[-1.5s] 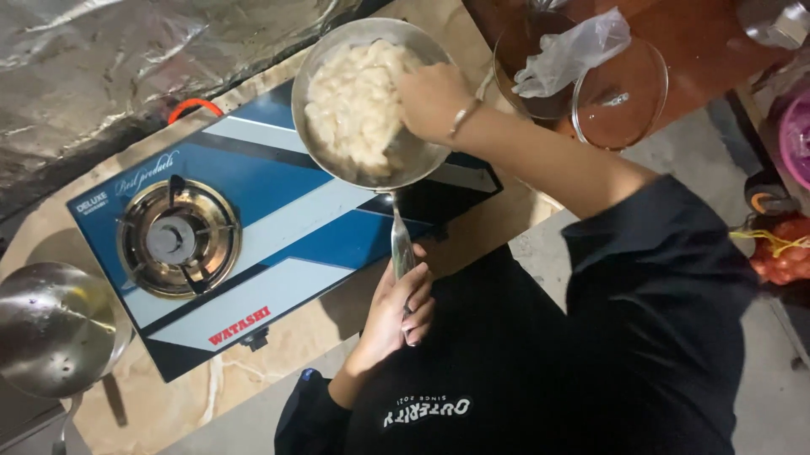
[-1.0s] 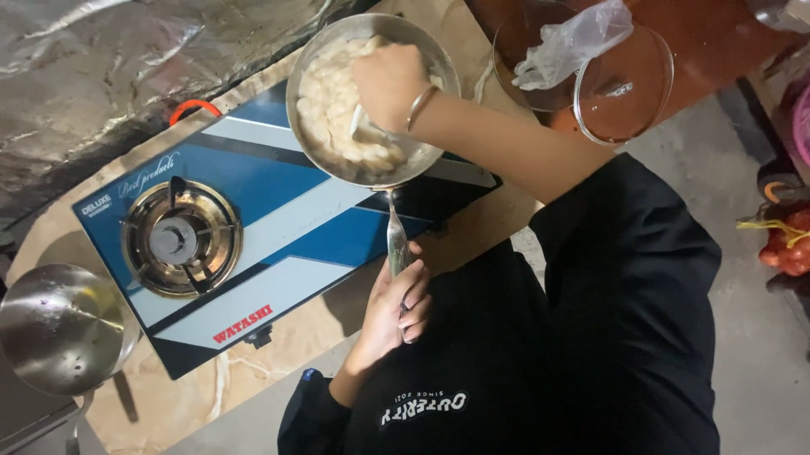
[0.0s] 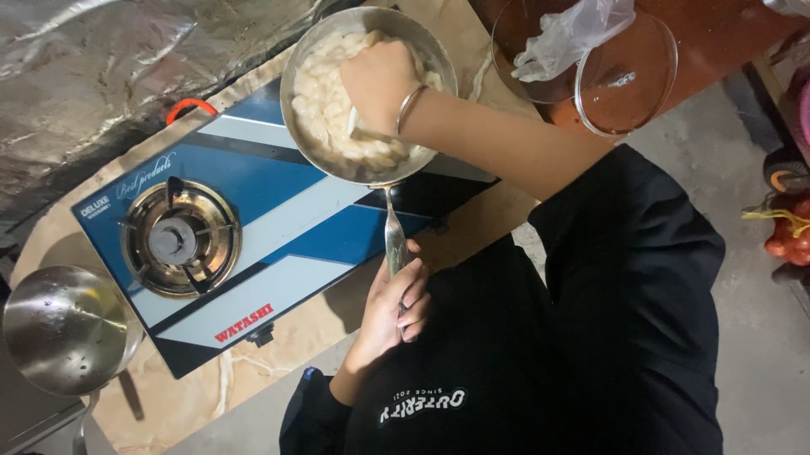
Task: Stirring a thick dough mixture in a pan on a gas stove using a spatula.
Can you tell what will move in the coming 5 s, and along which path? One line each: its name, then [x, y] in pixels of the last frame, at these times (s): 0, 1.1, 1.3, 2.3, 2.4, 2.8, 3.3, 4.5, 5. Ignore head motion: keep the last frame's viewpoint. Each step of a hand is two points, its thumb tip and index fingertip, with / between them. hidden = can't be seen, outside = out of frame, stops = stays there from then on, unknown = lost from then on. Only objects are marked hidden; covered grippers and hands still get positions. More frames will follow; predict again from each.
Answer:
white plastic spatula: [353, 121] [363, 123] [366, 126] [377, 139] [378, 140] [408, 96] [439, 91] [521, 33] [595, 6]
left hand: [412, 264]/[419, 249] [412, 262]/[419, 250] [412, 263]/[419, 251] [410, 263]/[418, 250] [409, 263]/[418, 249] [413, 260]/[419, 246] [417, 255]/[423, 258] [447, 268]/[444, 242] [457, 284]/[404, 259]
right hand: [364, 103]/[368, 96] [375, 78]/[390, 92] [426, 56]/[436, 84] [370, 101]/[378, 124] [381, 137]/[400, 117] [466, 138]/[450, 118] [491, 116]/[490, 109] [569, 99]/[561, 79] [632, 69]/[636, 100]

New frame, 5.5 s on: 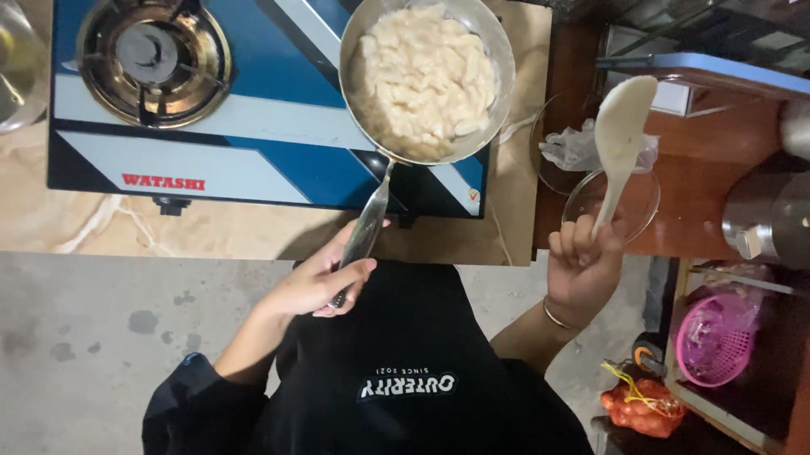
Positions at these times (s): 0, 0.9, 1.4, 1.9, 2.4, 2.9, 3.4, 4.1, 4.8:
white plastic spatula: [619, 152] [594, 164] [510, 130] [493, 145] [496, 142] [508, 138] [483, 139] [468, 150] [465, 144]
steel frying pan with dough: [427, 78] [421, 90] [421, 83] [425, 81] [421, 83] [421, 81] [425, 81] [428, 80] [433, 63]
left hand: [368, 263]/[382, 214] [393, 274]/[405, 234] [398, 268]/[407, 238] [395, 268]/[404, 248] [393, 264]/[405, 246] [390, 262]/[409, 242] [390, 263]/[409, 241] [393, 263]/[412, 238] [394, 256]/[415, 233]
right hand: [607, 222]/[600, 243] [584, 235]/[582, 207] [513, 200]/[522, 193] [508, 191]/[507, 180] [509, 191]/[509, 177] [522, 183]/[519, 171] [502, 180]/[504, 176] [485, 188]/[493, 158] [579, 312]/[584, 304]

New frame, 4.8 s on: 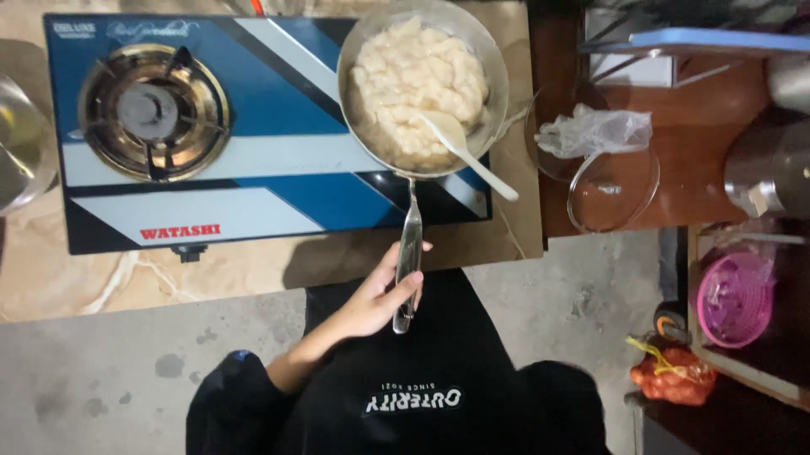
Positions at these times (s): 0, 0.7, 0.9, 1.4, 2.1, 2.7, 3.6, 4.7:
white plastic spatula: [462, 149] [462, 149] [462, 149] [462, 149] [462, 149] [478, 104] hidden [456, 45]
steel frying pan with dough: [423, 88] [426, 95] [432, 99] [439, 109] [435, 109] [432, 107] [441, 116] [447, 111]
left hand: [414, 276]/[430, 250] [420, 281]/[430, 251] [423, 281]/[433, 252] [419, 284]/[417, 307] [424, 284]/[435, 256] [421, 285]/[434, 257] [430, 281]/[431, 283] [431, 278]/[431, 268]
right hand: [597, 296]/[601, 287] [680, 308]/[661, 312] [671, 229]/[614, 232] [581, 249]/[383, 196] [495, 215]/[505, 170] [498, 147]/[505, 151] [482, 68]/[490, 81] [500, 60]/[491, 51]

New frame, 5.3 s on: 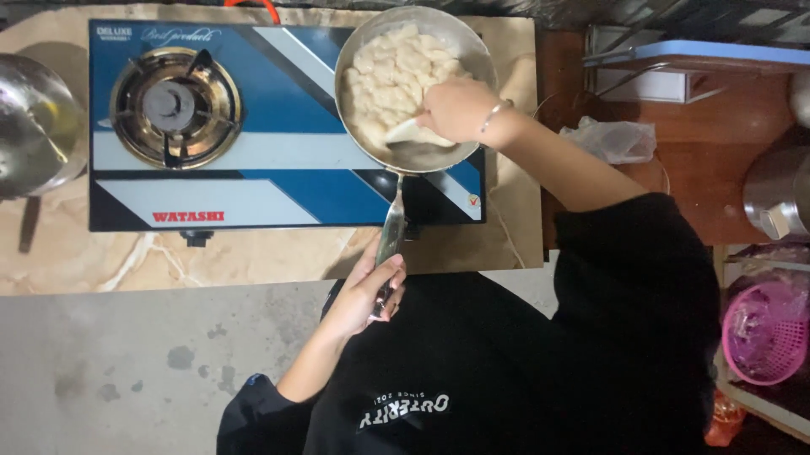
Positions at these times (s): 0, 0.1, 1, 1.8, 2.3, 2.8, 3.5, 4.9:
white plastic spatula: [408, 130] [401, 118] [474, 126] [428, 79] [456, 137] [397, 107] [414, 110] [441, 145]
right hand: [413, 118]/[441, 128] [413, 103]/[439, 125] [493, 102]/[496, 123] [456, 83]/[459, 102] [464, 122]/[491, 125] [406, 96]/[431, 111] [442, 80]/[453, 107] [464, 129]/[469, 137]

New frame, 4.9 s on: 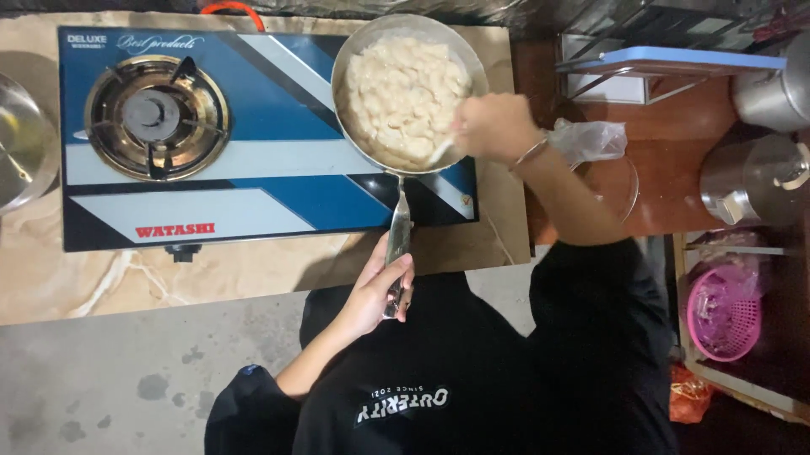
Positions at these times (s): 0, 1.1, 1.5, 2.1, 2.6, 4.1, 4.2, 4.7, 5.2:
white plastic spatula: [443, 147] [448, 85] [441, 49] [420, 147] [391, 92] [397, 113] [415, 133] [422, 98] [424, 46]
right hand: [462, 131]/[467, 139] [468, 78]/[464, 83] [465, 72]/[466, 72] [437, 133]/[454, 146] [416, 74]/[419, 95] [435, 93]/[430, 106] [449, 112]/[456, 127] [450, 102]/[445, 111] [451, 41]/[448, 40]

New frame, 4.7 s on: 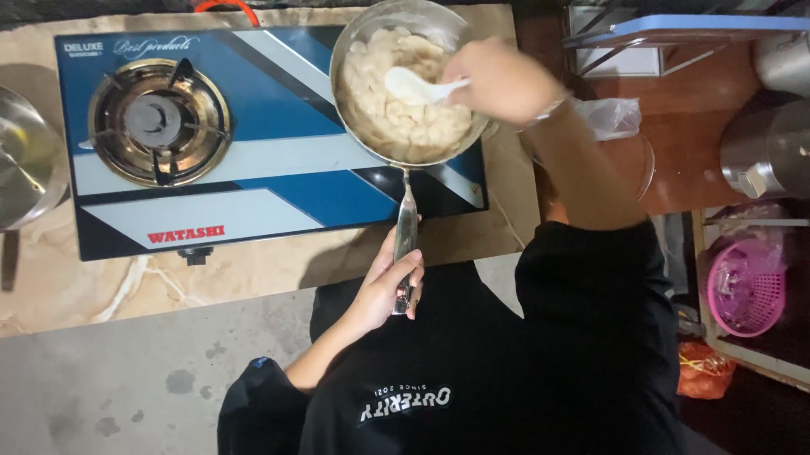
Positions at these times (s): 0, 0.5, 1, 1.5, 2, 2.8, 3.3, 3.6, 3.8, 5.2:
white plastic spatula: [424, 90] [423, 33] [395, 91] [407, 83] [405, 78] [402, 71] [453, 96] [470, 61] [475, 76] [419, 124]
right hand: [453, 92]/[449, 102] [452, 26]/[448, 24] [420, 71]/[423, 77] [433, 73]/[433, 73] [486, 88]/[488, 97] [436, 70]/[433, 71] [472, 79]/[500, 89] [479, 87]/[488, 93] [486, 109]/[485, 126] [439, 112]/[457, 135]

